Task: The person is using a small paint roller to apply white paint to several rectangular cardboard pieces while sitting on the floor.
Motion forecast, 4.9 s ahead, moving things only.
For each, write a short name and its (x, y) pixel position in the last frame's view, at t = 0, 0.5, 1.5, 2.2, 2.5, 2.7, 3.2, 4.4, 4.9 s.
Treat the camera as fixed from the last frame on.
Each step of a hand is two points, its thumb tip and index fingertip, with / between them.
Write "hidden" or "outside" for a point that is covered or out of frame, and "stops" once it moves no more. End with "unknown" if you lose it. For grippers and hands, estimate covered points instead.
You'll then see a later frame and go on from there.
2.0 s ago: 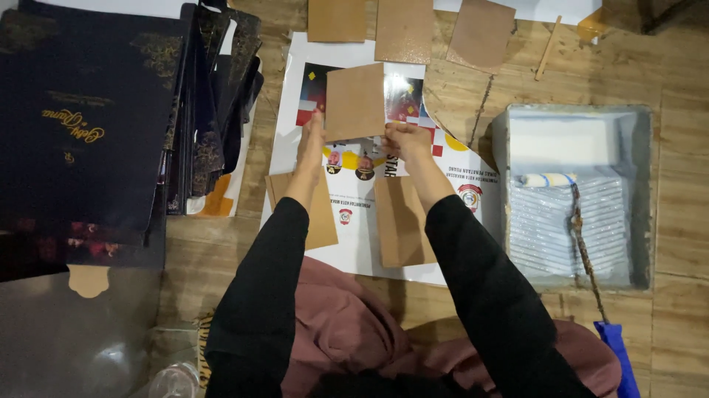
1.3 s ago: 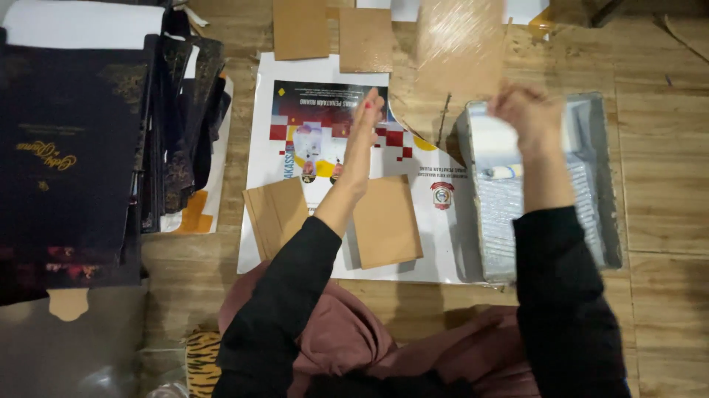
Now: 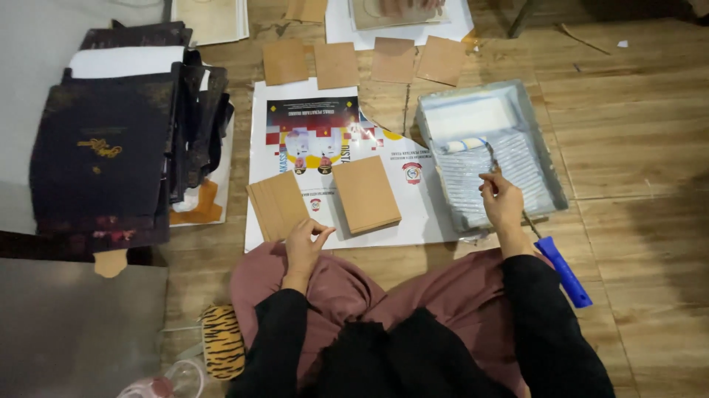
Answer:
paint roller with blue handle: (521, 212) (521, 212) (512, 203) (526, 178) (520, 183) (521, 185) (555, 222) (409, 221) (432, 256)
left hand: (335, 230)/(325, 232) (320, 228)/(325, 223) (323, 229)/(322, 234) (318, 226)/(323, 233) (318, 226)/(324, 233) (318, 225)/(324, 232) (325, 233)/(325, 231) (350, 236)/(348, 237) (348, 237)/(347, 238)
right hand: (487, 184)/(480, 178) (483, 190)/(476, 184) (523, 242)/(541, 228) (547, 212)/(535, 185) (539, 212)/(526, 188) (541, 223)/(526, 190) (577, 257)/(563, 230) (418, 263)/(408, 228) (448, 313)/(437, 273)

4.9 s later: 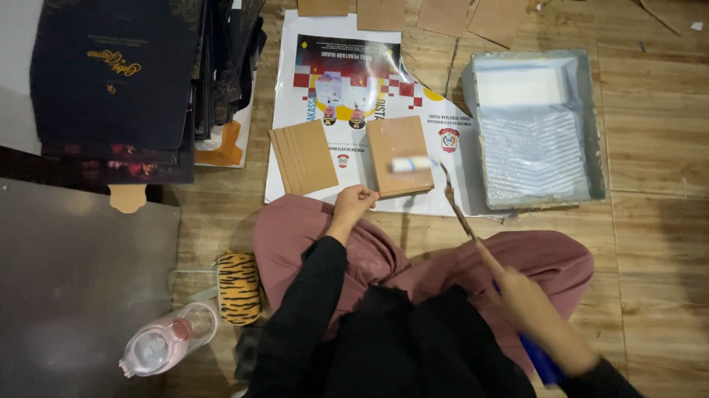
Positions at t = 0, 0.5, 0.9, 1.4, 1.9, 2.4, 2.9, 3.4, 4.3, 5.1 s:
paint roller with blue handle: (468, 228) (468, 221) (453, 205) (459, 238) (435, 187) (462, 252) (477, 269) (479, 256) (473, 171) (556, 179)
left hand: (377, 196)/(374, 197) (371, 195)/(370, 195) (348, 185)/(350, 178) (343, 184)/(342, 176) (338, 181)/(340, 173) (336, 180)/(338, 171) (334, 182)/(337, 172) (333, 179)/(336, 171) (336, 176)/(339, 169) (363, 190)/(364, 178)
right hand: (484, 288)/(478, 246) (485, 276)/(478, 237) (478, 250)/(462, 211) (490, 298)/(473, 253) (449, 227)/(440, 192) (480, 307)/(476, 267) (509, 337)/(491, 283) (502, 320)/(491, 272) (476, 209)/(468, 166) (552, 193)/(558, 178)

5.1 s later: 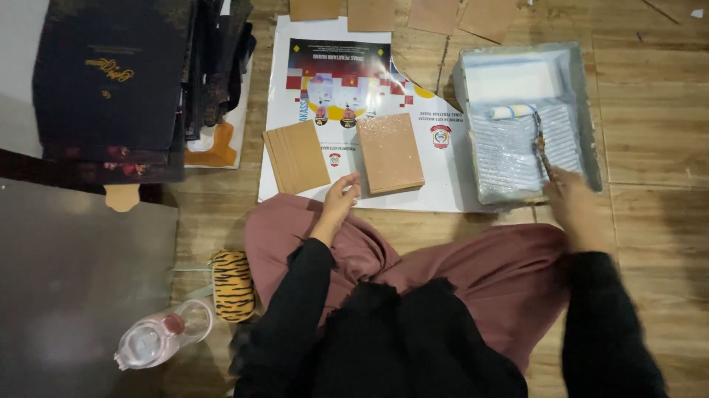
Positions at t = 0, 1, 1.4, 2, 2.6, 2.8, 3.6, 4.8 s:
paint roller with blue handle: (548, 172) (558, 175) (558, 175) (558, 175) (558, 175) (558, 175) (564, 176) (558, 157)
brown cardboard rectangle: (390, 151) (388, 151) (387, 155) (367, 124) (329, 71) stops
left hand: (357, 188)/(358, 176) (366, 199)/(362, 181) (358, 190)/(356, 182) (347, 162)/(344, 154) (325, 148)/(320, 147) (334, 171)/(329, 170) (356, 184)/(347, 184) (357, 184)/(353, 187)
right hand: (547, 187)/(554, 172) (425, 190)/(424, 180) (424, 191)/(420, 188) (429, 185)/(427, 179) (431, 183)/(427, 178) (430, 185)/(426, 178) (554, 174)/(564, 160) (568, 200)/(565, 166)

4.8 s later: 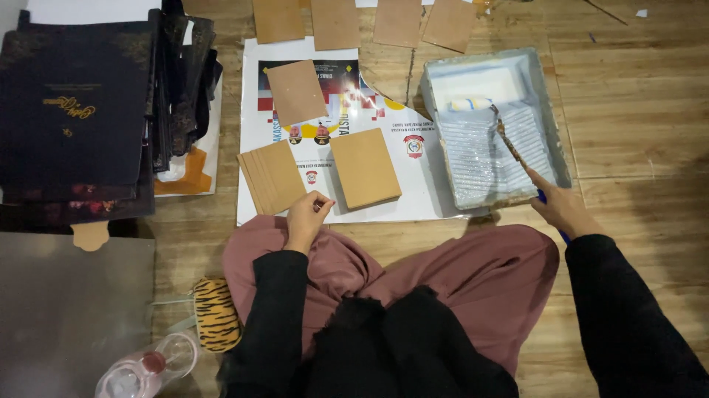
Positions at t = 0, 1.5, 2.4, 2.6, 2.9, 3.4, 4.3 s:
paint roller with blue handle: (523, 163) (402, 211) (417, 196) (427, 232) (424, 235) (418, 237) (424, 253)
left hand: (331, 204)/(327, 207) (333, 216)/(332, 214) (334, 217)/(334, 215) (331, 218)/(332, 217) (332, 219)/(333, 217) (331, 218)/(330, 218) (316, 208)/(317, 202)
right hand: (538, 203)/(531, 170) (421, 262)/(414, 224) (433, 242)/(426, 209) (462, 299)/(449, 250) (454, 296)/(443, 247) (449, 299)/(442, 256) (462, 320)/(454, 277)

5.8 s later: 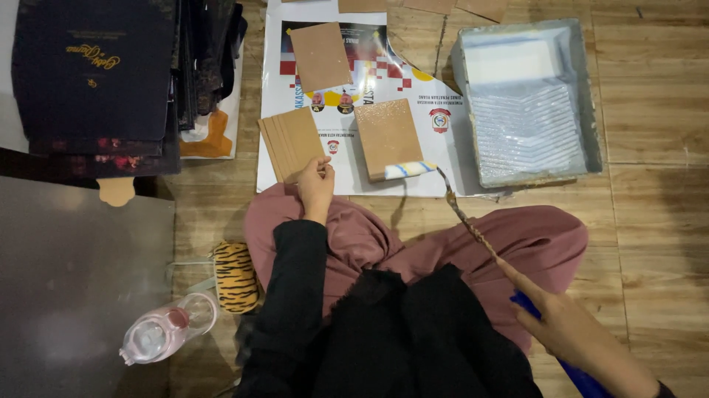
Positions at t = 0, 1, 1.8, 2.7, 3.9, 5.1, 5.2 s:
paint roller with blue handle: (476, 233) (475, 224) (431, 174) (564, 163) (549, 150) stops
brown cardboard rectangle: (389, 137) (389, 137) (389, 137) (389, 137) (388, 140) (383, 39) (378, 44)
left hand: (327, 170)/(329, 161) (333, 170)/(334, 163) (325, 172)/(328, 163) (360, 181)/(362, 170) (359, 178)/(358, 162) (343, 67)/(345, 66) (347, 93)/(344, 88)
right hand: (519, 313)/(503, 260) (506, 294)/(493, 247) (455, 221)/(442, 185) (578, 218)/(585, 190) (429, 174)/(423, 169) (451, 151)/(437, 151) (451, 151)/(437, 151)

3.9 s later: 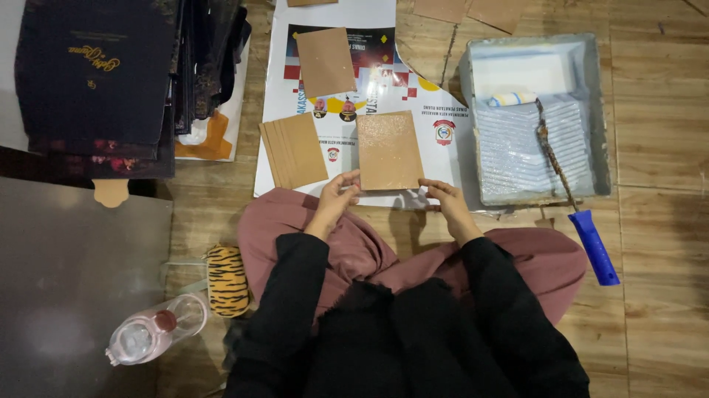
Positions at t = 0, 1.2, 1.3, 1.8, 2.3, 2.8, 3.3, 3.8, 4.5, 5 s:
brown cardboard rectangle: (390, 150) (391, 48) (386, 52) stops
left hand: (357, 188)/(358, 172) (348, 76)/(349, 74) (351, 102)/(348, 96) (306, 156)/(304, 158) (315, 163)/(313, 164) (307, 162)/(310, 163) (315, 162)/(312, 161) (301, 158)/(302, 158) (241, 146)/(241, 146) (258, 149)/(259, 158)
right hand: (429, 188)/(423, 182) (451, 167)/(437, 165) (452, 167)/(438, 165) (447, 174)/(437, 171) (443, 179)/(434, 177) (442, 184)/(435, 181) (442, 185)/(434, 182) (439, 185)/(433, 181) (399, 191)/(390, 180) (317, 170)/(318, 163)

